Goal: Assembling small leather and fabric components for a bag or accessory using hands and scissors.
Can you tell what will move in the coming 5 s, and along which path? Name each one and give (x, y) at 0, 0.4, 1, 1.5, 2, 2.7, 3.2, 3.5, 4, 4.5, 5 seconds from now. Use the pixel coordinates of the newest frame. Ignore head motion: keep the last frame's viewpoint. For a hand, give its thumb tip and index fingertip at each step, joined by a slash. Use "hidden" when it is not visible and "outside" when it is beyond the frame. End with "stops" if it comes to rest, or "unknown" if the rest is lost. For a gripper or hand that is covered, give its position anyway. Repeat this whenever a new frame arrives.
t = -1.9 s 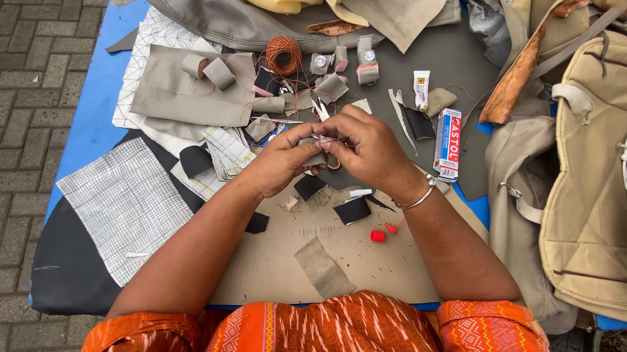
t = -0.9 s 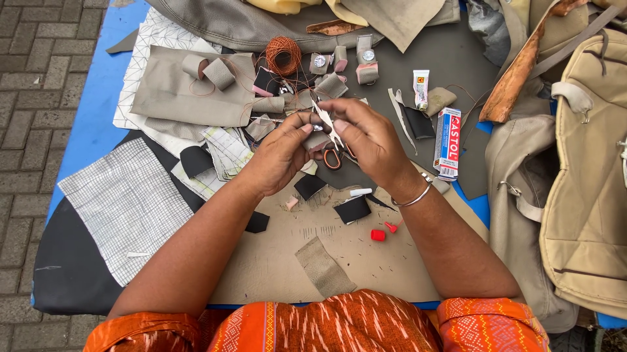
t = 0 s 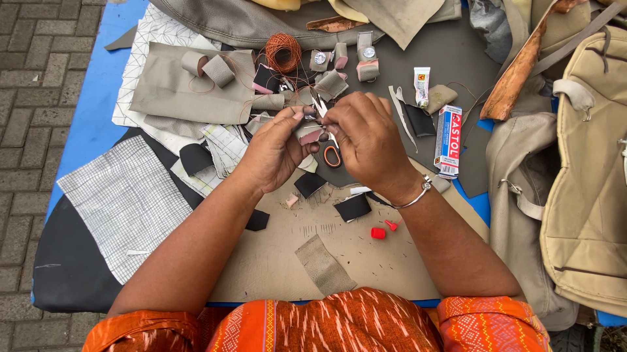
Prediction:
small grey fabric loop with silver button: (309, 130) (307, 129) (310, 127) (299, 118) (304, 122) (310, 122) (299, 107) (305, 108) (309, 110) (307, 105) (307, 104)
left hand: (300, 114)/(313, 110) (299, 113)/(312, 107) (304, 117)/(316, 108) (303, 121)/(303, 93) (309, 123)/(306, 114) (318, 123)/(324, 120) (291, 114)/(297, 82) (297, 111)/(293, 98) (304, 116)/(298, 108) (307, 119)/(295, 110) (309, 120)/(298, 110)
right hand: (328, 121)/(325, 121) (337, 118)/(328, 118) (330, 121)/(318, 107) (334, 114)/(320, 108) (327, 120)/(320, 107) (326, 121)/(324, 101) (335, 114)/(322, 103) (335, 116)/(324, 107) stops

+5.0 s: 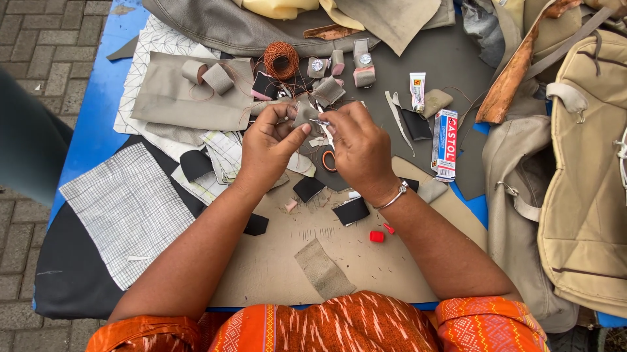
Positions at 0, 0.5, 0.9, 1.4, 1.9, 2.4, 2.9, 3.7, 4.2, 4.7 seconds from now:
small grey fabric loop with silver button: (305, 111) (306, 118) (307, 121) (306, 121) (307, 122) (306, 120) (306, 119) (310, 120) (306, 119) (309, 125)
left hand: (307, 127)/(297, 117) (303, 125)/(296, 122) (304, 126)/(299, 125) (303, 125)/(299, 124) (306, 126)/(301, 124) (306, 128)/(300, 125) (306, 128)/(294, 127) (310, 130)/(300, 127) (307, 127)/(296, 125) (308, 130)/(307, 126)
right hand: (332, 124)/(320, 117) (332, 122)/(321, 116) (330, 123)/(319, 118) (329, 124)/(318, 121) (329, 124)/(318, 122) (330, 122)/(320, 119) (332, 125)/(321, 121) (329, 126)/(323, 113) (332, 120)/(330, 123) (333, 121)/(333, 127)

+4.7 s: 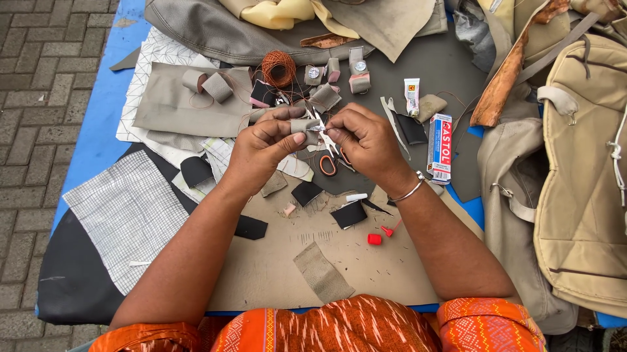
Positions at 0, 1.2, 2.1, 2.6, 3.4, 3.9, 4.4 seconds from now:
sewing needle with thread: (319, 129) (319, 136) stops
right hand: (329, 125)/(328, 132) (327, 133)/(324, 135) (327, 137)/(325, 142) stops

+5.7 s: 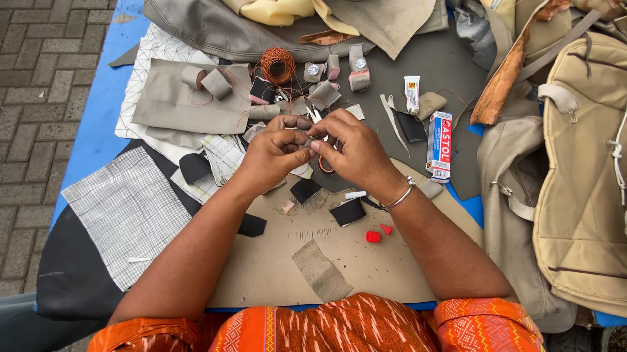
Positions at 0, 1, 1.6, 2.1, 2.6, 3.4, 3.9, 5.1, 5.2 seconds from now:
small grey fabric loop with silver button: (305, 141) (308, 139) (297, 119) (303, 129) (296, 120) (306, 140) (310, 142) stops
left hand: (315, 152)/(312, 145) (317, 143)/(313, 137) (302, 129)/(297, 116) (308, 135)/(304, 131) (296, 123)/(297, 121) (309, 138)/(309, 137) (315, 148)/(312, 148) stops
right hand: (315, 141)/(312, 133) (322, 124)/(321, 126) (313, 140)/(310, 137) (319, 137)/(319, 135) (319, 140)/(318, 137) (326, 129)/(324, 120) (315, 136)/(316, 139) (313, 135)/(314, 133) (312, 144)/(310, 139)

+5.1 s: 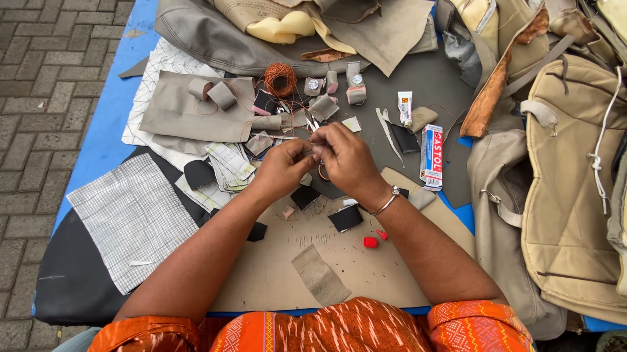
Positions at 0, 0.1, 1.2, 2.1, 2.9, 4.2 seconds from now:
small grey fabric loop with silver button: (312, 153) (312, 153) (314, 153) (321, 157) (319, 166) (313, 143)
left hand: (317, 158)/(314, 156) (316, 159)/(312, 158) (316, 158)/(314, 156) (330, 162)/(329, 149) (323, 171)/(326, 154) (314, 144)/(313, 141)
right hand: (314, 143)/(315, 141) (312, 152)/(311, 147) (317, 144)/(317, 147) (334, 130)/(334, 132) (346, 122)/(342, 124) (324, 144)/(325, 139)

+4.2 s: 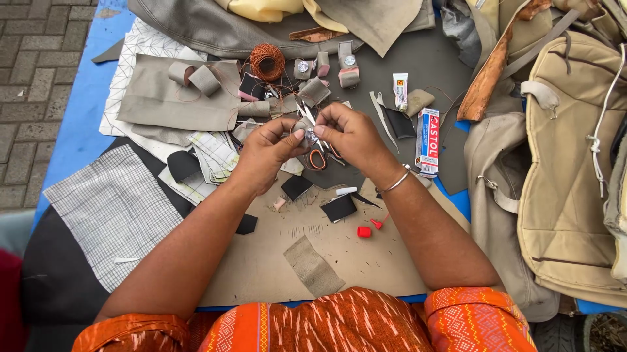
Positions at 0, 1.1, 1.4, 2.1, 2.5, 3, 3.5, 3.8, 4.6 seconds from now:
small grey fabric loop with silver button: (304, 130) (299, 123) (304, 121) (299, 115) (296, 121) (285, 119) (293, 124) (297, 126) (284, 123)
left hand: (304, 131)/(303, 127) (301, 128)/(302, 125) (302, 129)/(302, 123) (299, 123)/(296, 118) (296, 125)/(294, 125) (287, 119)/(285, 121) (295, 123)/(292, 122) (291, 120)/(292, 123) (280, 115)/(277, 120)
right hand: (315, 130)/(316, 125) (311, 123)/(311, 116) (313, 122)/(315, 121) (316, 123)/(317, 123) (315, 129)/(313, 127) (306, 134)/(312, 123) (317, 124)/(315, 126) (313, 126)/(316, 131) (312, 151)/(314, 158)

